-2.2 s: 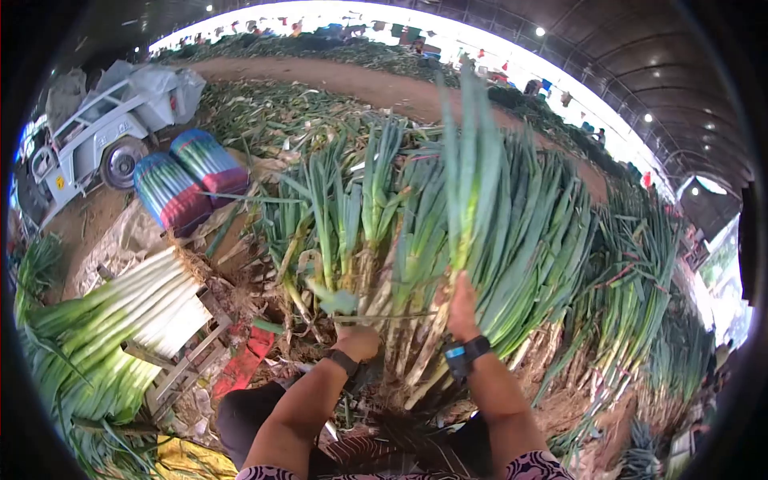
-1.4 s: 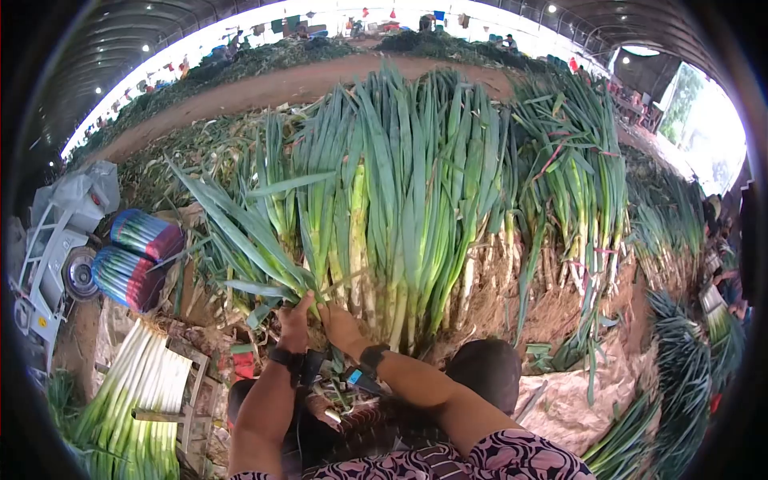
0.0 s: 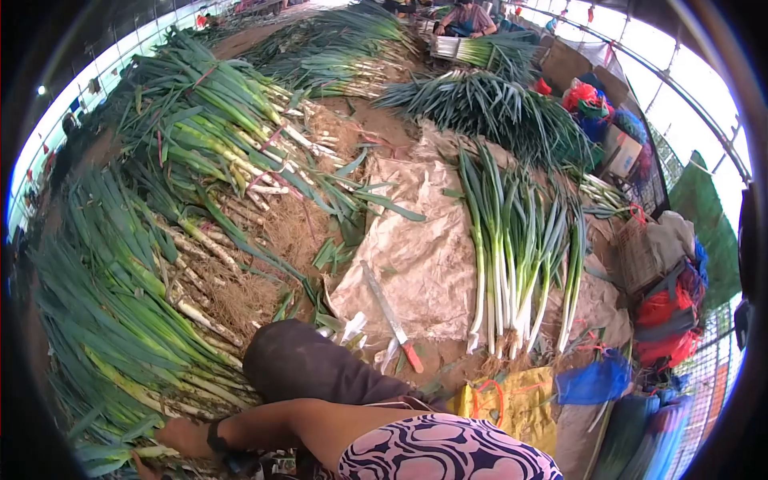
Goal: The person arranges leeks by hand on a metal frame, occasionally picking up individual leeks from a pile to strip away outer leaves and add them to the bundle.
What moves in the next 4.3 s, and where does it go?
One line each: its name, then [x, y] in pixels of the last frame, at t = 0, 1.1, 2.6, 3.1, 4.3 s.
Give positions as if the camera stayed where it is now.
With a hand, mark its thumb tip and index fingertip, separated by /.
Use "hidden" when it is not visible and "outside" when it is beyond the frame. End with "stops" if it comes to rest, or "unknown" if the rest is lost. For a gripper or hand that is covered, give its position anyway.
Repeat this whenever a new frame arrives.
peeled leek with long white stalk: hidden hidden [537, 274] [533, 280] [494, 246]
peeled leek with green leaves: [509, 258] [518, 263] [483, 250] stops
left hand: [146, 455]/[144, 451] [125, 319]/[117, 306] [185, 384]/[179, 383] [192, 385]/[187, 386] [194, 418]/[194, 420]
right hand: [174, 448]/[170, 444] [503, 325]/[519, 318] [493, 318]/[507, 316] [501, 325]/[507, 323] [465, 301]/[458, 304]

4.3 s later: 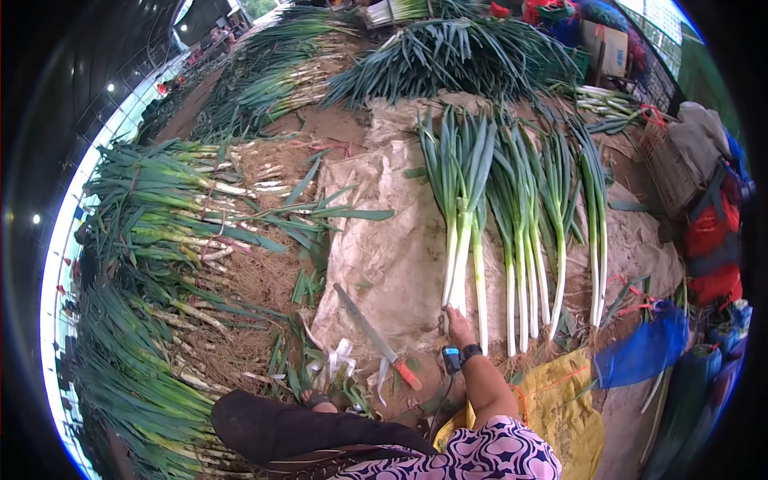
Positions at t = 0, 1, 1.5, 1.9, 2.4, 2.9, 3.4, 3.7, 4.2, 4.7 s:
peeled leek with long white stalk: [466, 228] [313, 203] [117, 364] [118, 441] [136, 471] hidden hidden hidden hidden hidden
left hand: [202, 462]/[206, 463] outside/[229, 478] [114, 403]/[116, 382] [120, 448]/[115, 435] outside/[138, 470] unknown
right hand: [446, 305]/[441, 309] [340, 322]/[343, 319] [272, 432]/[268, 423] [185, 433]/[179, 420] [182, 430]/[170, 421] outside outside unknown

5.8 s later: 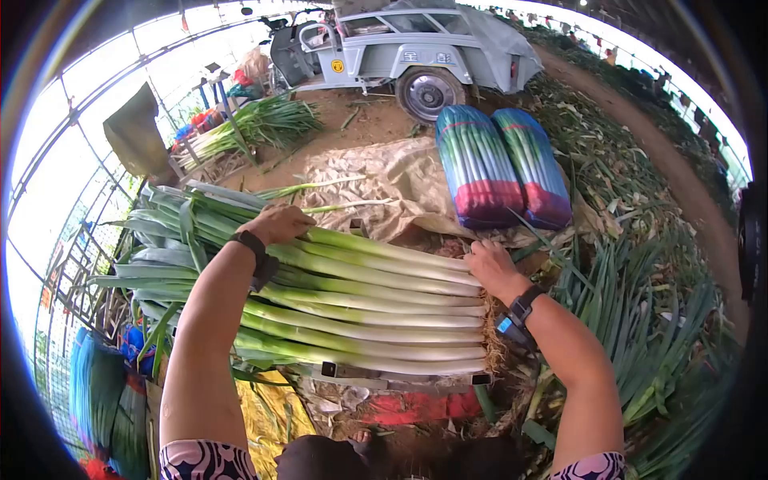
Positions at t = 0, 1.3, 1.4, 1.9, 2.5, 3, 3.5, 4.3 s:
peeled leek with long white stalk: [330, 239] [330, 290] [334, 295] stops
left hand: [305, 231]/[312, 225] [302, 245]/[312, 233] [304, 245]/[313, 233] [306, 243]/[315, 235] [302, 245]/[313, 239] [271, 229]/[275, 222] [273, 242]/[279, 233] [291, 274]/[303, 230]
right hand: [473, 263]/[472, 263] [483, 273]/[485, 274] [485, 276]/[488, 278] [486, 280]/[488, 285] [317, 268]/[330, 238] [311, 264]/[323, 233] stops

